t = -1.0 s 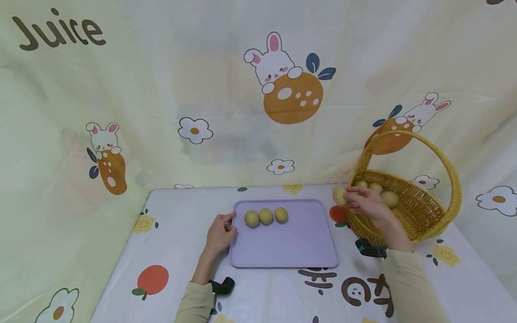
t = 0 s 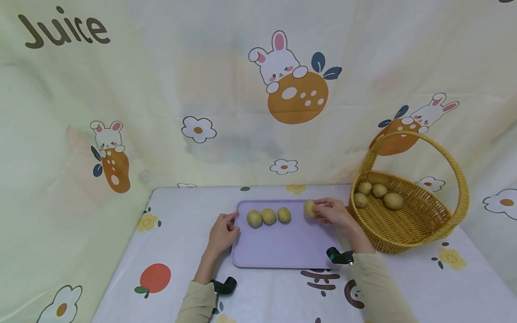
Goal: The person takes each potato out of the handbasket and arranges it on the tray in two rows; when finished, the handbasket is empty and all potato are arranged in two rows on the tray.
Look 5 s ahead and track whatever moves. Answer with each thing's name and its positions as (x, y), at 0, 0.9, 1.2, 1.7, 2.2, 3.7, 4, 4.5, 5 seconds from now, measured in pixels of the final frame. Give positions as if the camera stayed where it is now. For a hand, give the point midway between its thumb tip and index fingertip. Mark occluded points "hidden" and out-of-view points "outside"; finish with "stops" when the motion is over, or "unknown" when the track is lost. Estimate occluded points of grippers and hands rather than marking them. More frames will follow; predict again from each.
yellow potato: (310, 209) (301, 215) (298, 215) stops
right hand: (319, 204) (309, 209) (307, 209) (306, 210) (308, 209) (309, 210) (313, 206) (341, 184) (385, 180)

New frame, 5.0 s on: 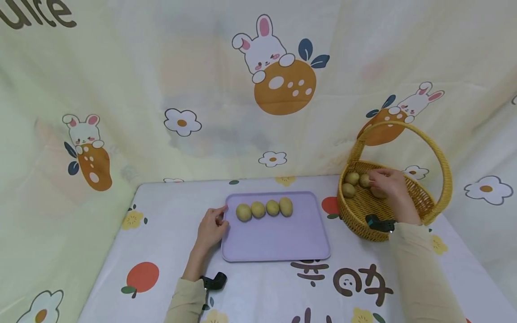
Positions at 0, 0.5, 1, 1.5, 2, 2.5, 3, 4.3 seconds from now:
large yellow potato: (378, 190) (378, 190) (379, 191) (377, 190) (375, 191) (365, 190) (363, 185) (312, 192)
right hand: (373, 171) (391, 181) (393, 187) (397, 188) (388, 186) (373, 186) (368, 183) (321, 188)

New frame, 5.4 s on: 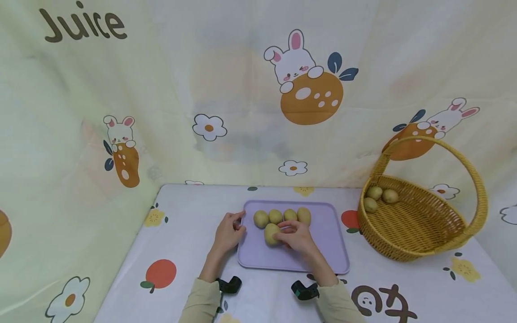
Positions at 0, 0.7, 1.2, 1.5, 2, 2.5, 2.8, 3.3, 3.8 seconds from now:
right hand: (285, 229) (277, 232) (278, 231) (279, 232) (276, 233) (280, 231) (287, 230) (302, 225) (323, 217)

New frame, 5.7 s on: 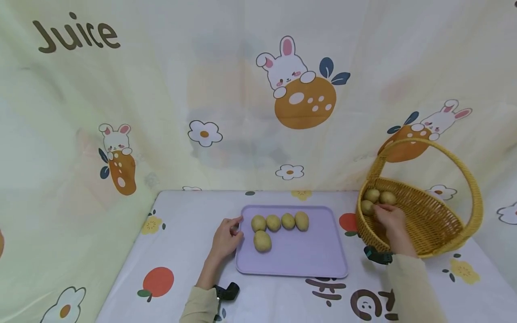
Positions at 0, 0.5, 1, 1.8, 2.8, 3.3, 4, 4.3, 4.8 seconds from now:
small yellow potato: (368, 207) (368, 207) (369, 208) hidden (371, 199) (371, 195) (361, 199) (356, 203) (354, 206)

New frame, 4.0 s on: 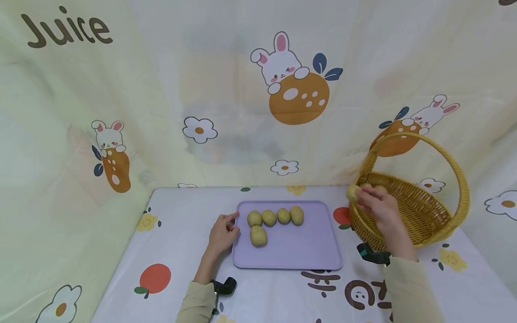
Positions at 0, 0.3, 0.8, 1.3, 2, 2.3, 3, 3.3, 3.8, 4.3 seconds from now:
small yellow potato: (354, 193) (350, 197) (347, 200) (334, 203) (301, 217) (290, 224) (276, 233) stops
right hand: (362, 188) (359, 192) (356, 196) (344, 198) (312, 211) (300, 218) (286, 227) (286, 227) (287, 227) (291, 226)

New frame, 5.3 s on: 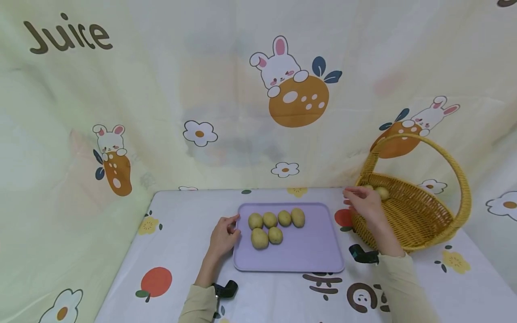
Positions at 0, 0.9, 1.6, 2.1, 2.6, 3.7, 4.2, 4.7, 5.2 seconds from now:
yellow potato: (367, 188) (364, 192) (369, 197) (368, 201) (366, 205) (332, 206) (299, 232) (291, 235) (290, 234)
right hand: (349, 190) (373, 184) (377, 196) unknown

